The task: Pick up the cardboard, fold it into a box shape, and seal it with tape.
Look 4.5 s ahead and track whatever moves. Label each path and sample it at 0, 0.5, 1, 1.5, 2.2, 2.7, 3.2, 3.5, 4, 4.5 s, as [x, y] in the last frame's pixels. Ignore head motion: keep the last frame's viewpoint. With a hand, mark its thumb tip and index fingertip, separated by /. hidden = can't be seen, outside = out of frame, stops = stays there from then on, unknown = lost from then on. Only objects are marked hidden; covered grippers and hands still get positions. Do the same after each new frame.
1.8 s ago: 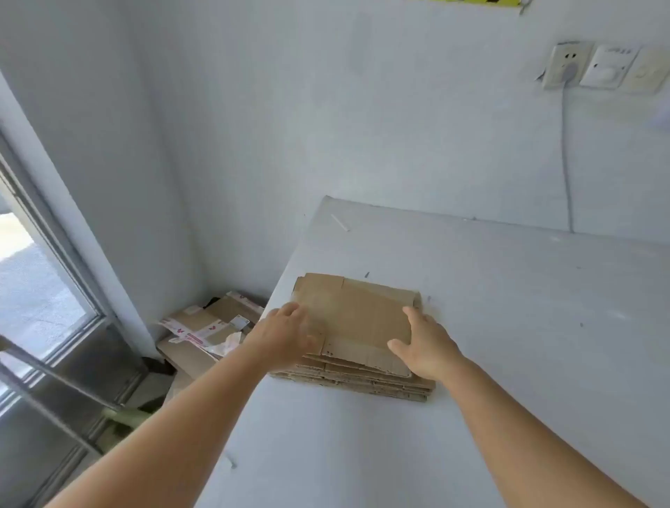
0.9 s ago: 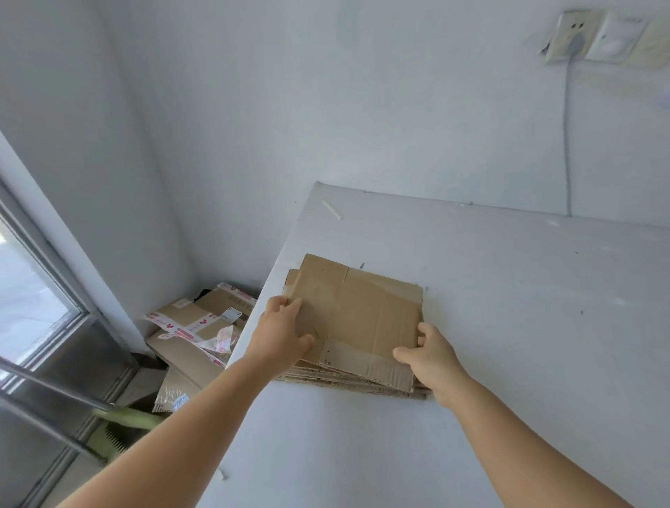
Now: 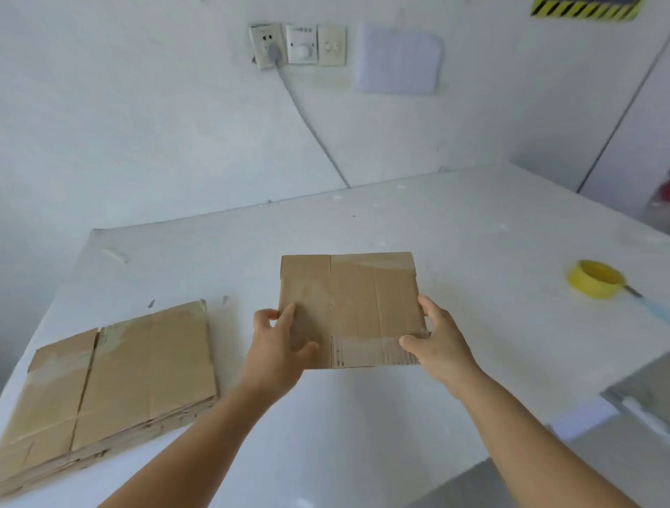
small brown cardboard box: [351, 310] [530, 321] [578, 285] [574, 255] [570, 260] [593, 256] [602, 249] [613, 251] [616, 249] [595, 259]
left hand: [311, 337]/[294, 300] [501, 345]/[471, 308] [552, 303]/[526, 274] [554, 270]/[528, 249] [567, 274]/[531, 267] [572, 255]/[550, 270] [578, 241]/[594, 266] [579, 236]/[581, 247] [633, 233]/[592, 253] [572, 242]/[580, 243]
right hand: [402, 340]/[403, 300] [589, 352]/[587, 314] [635, 312]/[633, 283] [626, 273]/[619, 251] [602, 257]/[584, 243] [614, 247]/[603, 233] [612, 250]/[601, 226] [622, 224]/[618, 215] [638, 225]/[605, 233] [600, 225]/[593, 233]

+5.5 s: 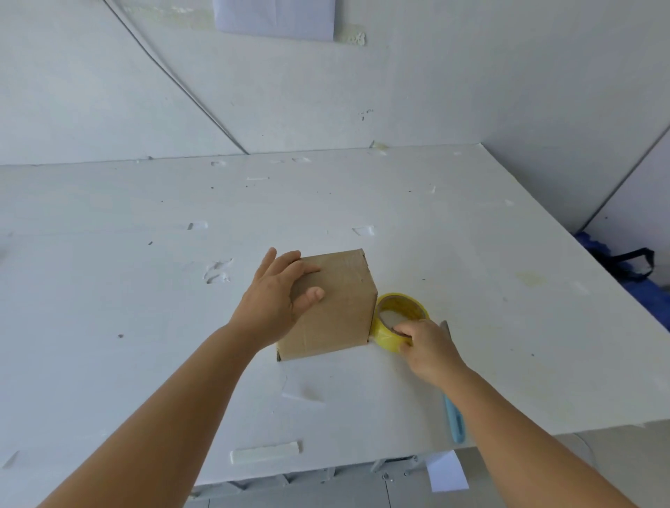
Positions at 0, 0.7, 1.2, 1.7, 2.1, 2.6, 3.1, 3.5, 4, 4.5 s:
small brown cardboard box: [329, 307] [356, 303] [346, 311] [346, 307] stops
yellow tape roll: [399, 322] [389, 225] [359, 245] [350, 245] [348, 239] [337, 241] [340, 238] [342, 233] [350, 236] [326, 238]
left hand: [320, 287]/[317, 263] [358, 290]/[333, 253] [322, 265]/[335, 251] [315, 251]/[320, 256] [313, 243]/[311, 250] [298, 247]/[300, 253] [294, 244]/[297, 249] [293, 247]/[299, 253] [275, 252]/[288, 261] [264, 257]/[279, 262]
right hand: [407, 342]/[389, 336] [401, 235]/[387, 205] [361, 255]/[345, 239] [351, 285]/[370, 225] [342, 265]/[372, 218] [333, 265]/[360, 216] [353, 253]/[371, 209] [358, 234]/[370, 202] [367, 235]/[377, 211] [346, 251]/[352, 203]

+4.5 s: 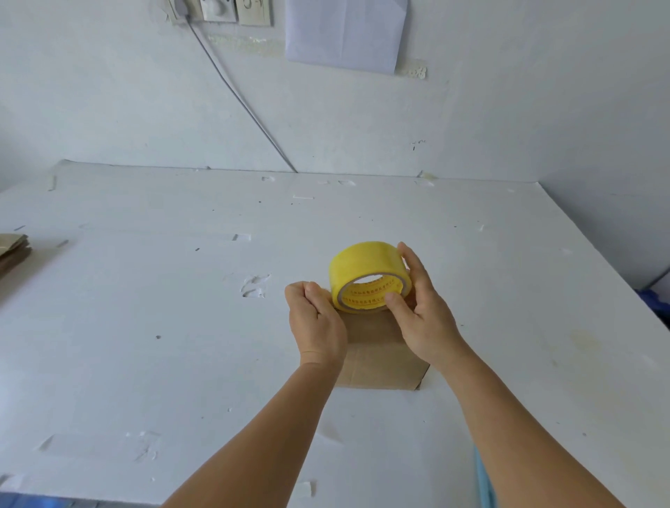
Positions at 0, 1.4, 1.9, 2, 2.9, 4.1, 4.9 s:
small brown cardboard box: [379, 346] [368, 347] [368, 347] [369, 345] [377, 335] [366, 333] [377, 338]
yellow tape roll: [370, 278] [387, 288] [384, 288] [386, 285] [474, 304] [457, 332] [493, 338]
left hand: [303, 284]/[317, 292] [295, 307]/[302, 319] [313, 323]/[313, 320] [320, 315]/[343, 310] [366, 347]/[357, 267] [449, 346]/[443, 285] [437, 314]/[469, 296]
right hand: [386, 290]/[399, 242] [410, 289]/[410, 263] [407, 289]/[403, 266] [408, 287]/[406, 265] [468, 256]/[461, 275] [472, 296]/[465, 319] [486, 300]/[497, 322]

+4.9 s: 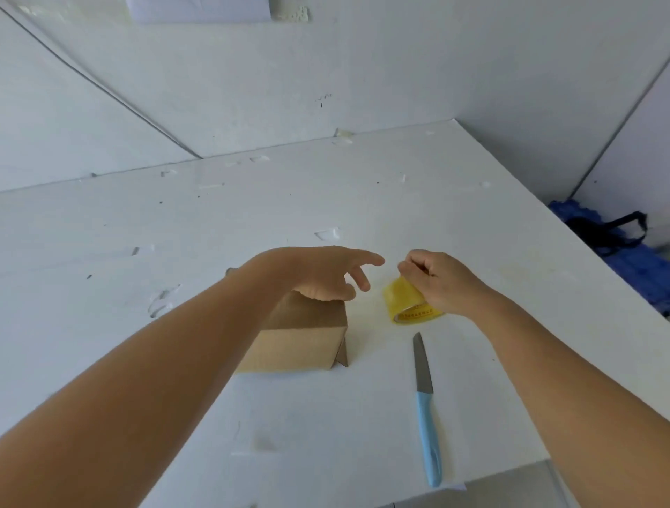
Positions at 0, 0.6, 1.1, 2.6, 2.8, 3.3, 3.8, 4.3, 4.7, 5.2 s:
yellow tape roll: [412, 300] [362, 276] [361, 289] [359, 288] [358, 290] [358, 291] [354, 290] [355, 282] [358, 290] [364, 291]
knife with blue handle: [425, 406] [425, 406] [445, 405] [396, 303] [389, 301] [387, 301] [387, 293] [402, 355] [401, 359] [400, 365]
left hand: [349, 292]/[382, 262] [332, 276]/[372, 244] [333, 282]/[371, 246] [335, 285]/[370, 233] [337, 287]/[368, 232] [339, 286]/[367, 229] [338, 288]/[368, 226] [338, 282]/[365, 221] [340, 279]/[363, 221] [338, 281]/[369, 225]
right hand: [399, 262]/[414, 282] [406, 313]/[414, 299] [430, 359]/[430, 361] [378, 277]/[363, 265] [370, 278]/[360, 259] [367, 283]/[360, 260] [375, 284]/[361, 271] [403, 341]/[398, 337] [354, 313]/[383, 271] [359, 292]/[367, 254]

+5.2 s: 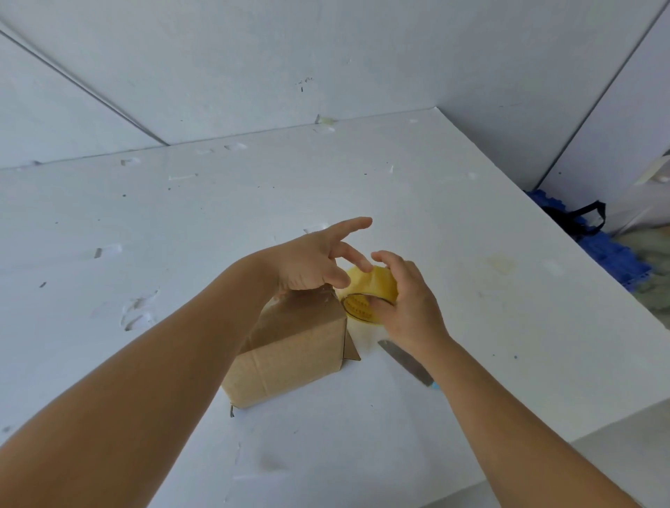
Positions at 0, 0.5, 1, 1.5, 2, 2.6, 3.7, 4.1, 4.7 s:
small brown cardboard box: [289, 346] [290, 346] [288, 347] [289, 354] [286, 356] [283, 347] [282, 342] [290, 274] [340, 192]
yellow tape roll: [370, 293] [377, 317] [421, 293] [434, 303] stops
left hand: [344, 284]/[374, 222] [342, 289]/[382, 231] [331, 276]/[376, 224] [336, 299]/[380, 226] [344, 307]/[365, 232] [281, 318]/[285, 289] [225, 344]/[228, 334] [241, 307]/[207, 251] [306, 226]/[305, 198]
right hand: [364, 294]/[371, 253] [377, 283]/[370, 289] [418, 294]/[414, 289] [396, 311]/[404, 265] [340, 295]/[341, 311] [330, 301]/[337, 326] [316, 317]/[302, 326] [332, 247]/[309, 243] [348, 219]/[353, 189]

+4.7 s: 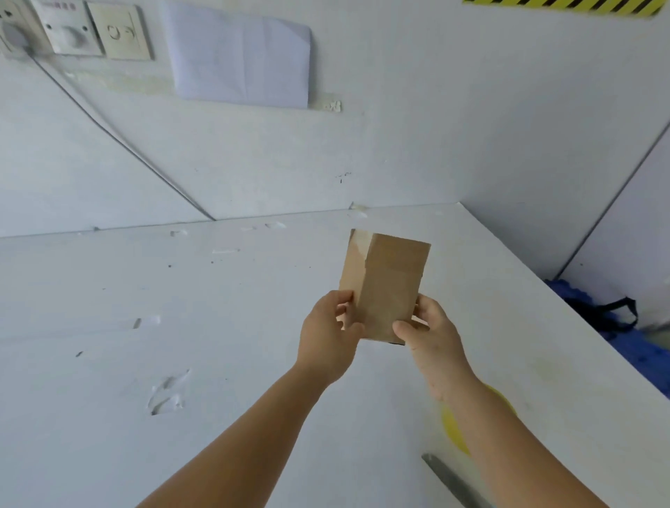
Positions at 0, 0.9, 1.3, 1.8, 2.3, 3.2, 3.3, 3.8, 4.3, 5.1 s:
small brown cardboard box: [383, 286] [393, 260] [390, 256] [390, 256] [390, 256] hidden hidden hidden hidden hidden
left hand: [356, 324]/[356, 295] [378, 290]/[380, 287] [381, 315]/[369, 296] [286, 425]/[270, 382] outside outside outside outside outside outside
right hand: [398, 321]/[403, 291] [418, 293]/[418, 281] [406, 325]/[418, 298] [310, 422]/[324, 365] outside outside outside outside outside outside

